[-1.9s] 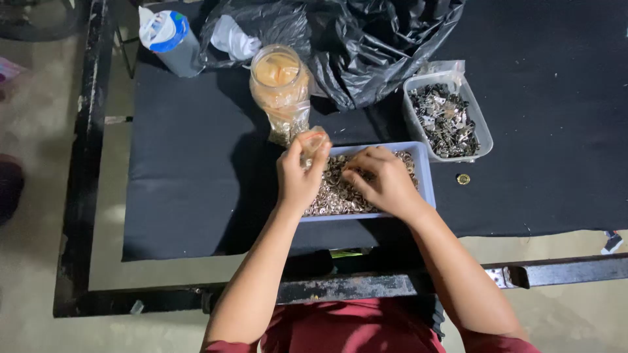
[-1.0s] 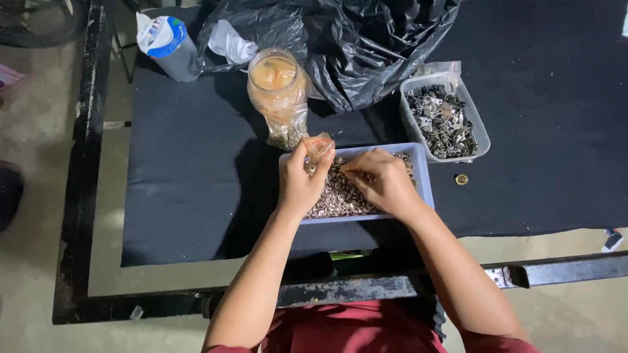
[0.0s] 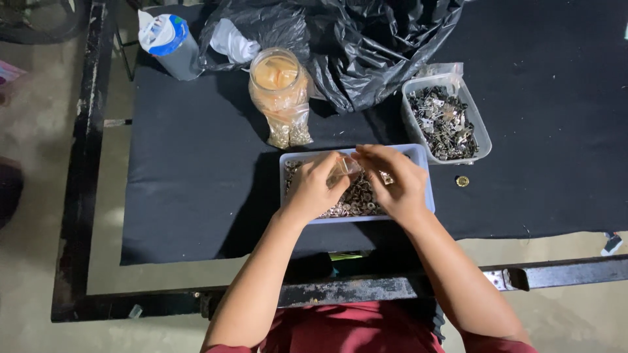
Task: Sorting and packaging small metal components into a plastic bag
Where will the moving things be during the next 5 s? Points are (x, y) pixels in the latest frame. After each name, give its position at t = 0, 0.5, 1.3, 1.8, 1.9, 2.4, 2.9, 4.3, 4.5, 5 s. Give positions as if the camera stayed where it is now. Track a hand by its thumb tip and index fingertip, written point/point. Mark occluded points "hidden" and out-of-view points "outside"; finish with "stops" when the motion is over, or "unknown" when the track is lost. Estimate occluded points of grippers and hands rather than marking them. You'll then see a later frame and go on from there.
small clear plastic bag: (342, 168) (336, 163) (401, 150) (391, 158) (383, 163) (367, 175) (420, 141) (366, 168) (363, 174) (363, 179)
left hand: (348, 173)/(347, 165) (350, 164)/(343, 155) (341, 185)/(351, 180) (348, 180)/(352, 182) (352, 177)/(353, 177) (356, 170)/(363, 165) (373, 188)/(382, 180) (349, 171)/(356, 165) (349, 178)/(352, 176) (348, 177)/(358, 174)
right hand: (357, 165)/(358, 149) (367, 167)/(362, 147) (379, 151)/(408, 128) (369, 166)/(377, 153) (364, 172)/(368, 153) (358, 188)/(372, 179) (400, 140)/(395, 143) (363, 187)/(378, 174) (359, 188)/(374, 178) (354, 193)/(361, 179)

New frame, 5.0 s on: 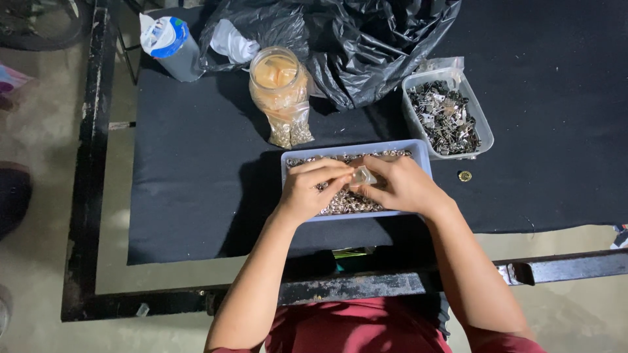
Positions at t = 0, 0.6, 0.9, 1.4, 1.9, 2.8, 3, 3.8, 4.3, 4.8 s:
small clear plastic bag: (363, 176) (388, 162) (368, 181) (372, 168) (375, 165) (380, 153) (384, 156) (412, 141) stops
left hand: (348, 174)/(358, 171) (356, 194)/(354, 176) (342, 176)/(347, 173) (344, 179)/(349, 177) (343, 170)/(350, 171) (350, 178)/(360, 170) (348, 178)/(356, 169) (336, 141)/(339, 139) (336, 146)/(338, 145) (334, 152)/(333, 144)
right hand: (354, 190)/(362, 176) (373, 179)/(381, 170) (360, 205)/(367, 184) (366, 186)/(372, 169) (361, 184)/(368, 162) (372, 165)/(374, 153) (369, 165)/(372, 154) (397, 141)/(391, 138) (394, 140)/(390, 142) (390, 144)/(387, 143)

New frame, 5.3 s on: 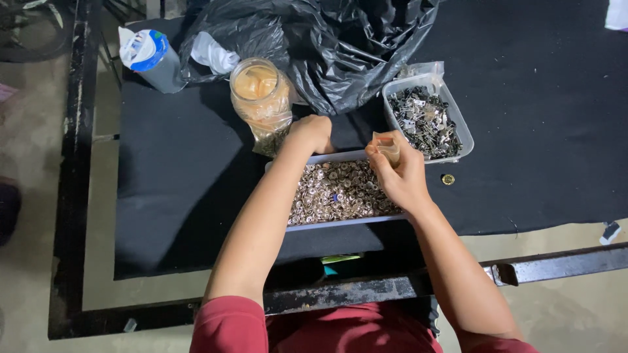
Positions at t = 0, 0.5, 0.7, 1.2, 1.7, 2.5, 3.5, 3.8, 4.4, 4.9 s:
small clear plastic bag: (387, 149) (386, 148) (388, 150) (387, 148) (381, 149) (360, 175) (341, 168) (341, 169) (306, 172) (301, 192)
left hand: (331, 149)/(327, 141) (320, 150)/(320, 142) (319, 145)/(319, 139) (315, 145)/(317, 141) (323, 141)/(326, 140) (333, 166)/(331, 159) (324, 165)/(328, 153) (334, 176)/(337, 154) (305, 178)/(317, 164) (305, 197)/(310, 184)
right hand: (369, 152)/(366, 149) (370, 150)/(367, 148) (371, 151)/(368, 149) (370, 150)/(366, 149) (367, 153)/(365, 150) (359, 190)/(357, 176) (340, 183)/(350, 171) (338, 182)/(350, 174) (385, 224)/(425, 167) (405, 206)/(401, 194)

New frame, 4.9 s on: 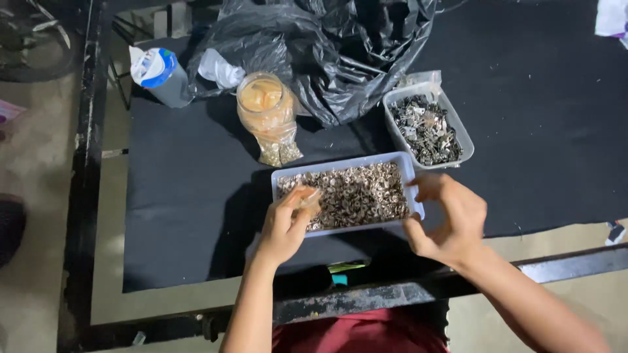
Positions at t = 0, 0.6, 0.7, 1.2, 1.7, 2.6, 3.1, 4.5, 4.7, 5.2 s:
small clear plastic bag: (308, 201) (315, 174) (317, 178) (315, 175) (322, 178) (318, 178) (301, 171) (311, 174) (318, 177) (312, 171)
left hand: (312, 206)/(318, 192) (331, 178)/(327, 177) (326, 180)/(323, 175) (329, 175)/(324, 172) (335, 185)/(326, 172) (330, 180)/(329, 170) (312, 166)/(316, 159) (322, 174)/(317, 168) (330, 177)/(325, 171) (321, 169)/(321, 163)
right hand: (411, 212)/(407, 200) (331, 201)/(329, 186) (335, 206)/(331, 189) (342, 194)/(338, 190) (341, 176)/(336, 172) (349, 173)/(345, 169) (336, 205)/(332, 195) (344, 180)/(337, 175) (345, 177)/(338, 169) (336, 192)/(330, 182)

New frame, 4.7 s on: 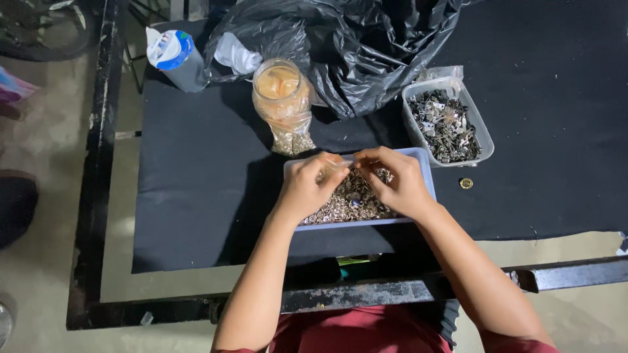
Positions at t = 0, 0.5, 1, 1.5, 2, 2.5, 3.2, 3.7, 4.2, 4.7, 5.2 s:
small clear plastic bag: (333, 169) (327, 162) (344, 178) (340, 180) (336, 178) (305, 167) (303, 169) (297, 164) (299, 166) (307, 164) (333, 176)
left hand: (345, 168)/(340, 163) (336, 161)/(336, 154) (355, 184)/(355, 171) (349, 185)/(348, 179) (348, 180)/(347, 173) (312, 162)/(317, 154) (308, 159)/(317, 154) (289, 155)/(305, 147) (292, 154)/(308, 149) (310, 161)/(319, 153) (345, 176)/(346, 170)
right hand: (361, 169)/(354, 161) (350, 185)/(344, 174) (355, 181)/(356, 177) (359, 172)/(363, 168) (352, 174)/(348, 167) (356, 195)/(344, 174) (354, 195)/(350, 190) (315, 204)/(310, 194) (313, 207)/(314, 189) (340, 203)/(336, 198) (365, 178)/(362, 176)

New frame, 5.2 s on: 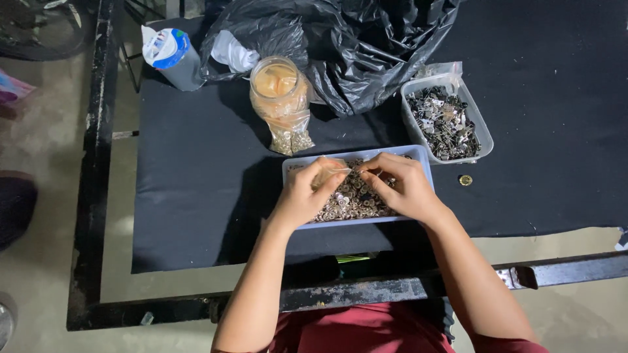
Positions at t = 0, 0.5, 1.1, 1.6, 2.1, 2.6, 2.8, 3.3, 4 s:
left hand: (344, 174)/(345, 168) (348, 192)/(347, 179) (340, 177)/(336, 166) (351, 190)/(347, 177) (351, 190)/(345, 177) (336, 176)/(335, 164) (339, 177)/(337, 163) (343, 174)/(340, 163) (343, 186)/(340, 176)
right hand: (363, 176)/(361, 174) (359, 180)/(356, 182) (368, 170)/(362, 171) (362, 177)/(363, 172) (357, 178)/(354, 179) (352, 191)/(353, 171) (354, 195)/(352, 176) (358, 177)/(350, 168) (354, 180)/(356, 181)

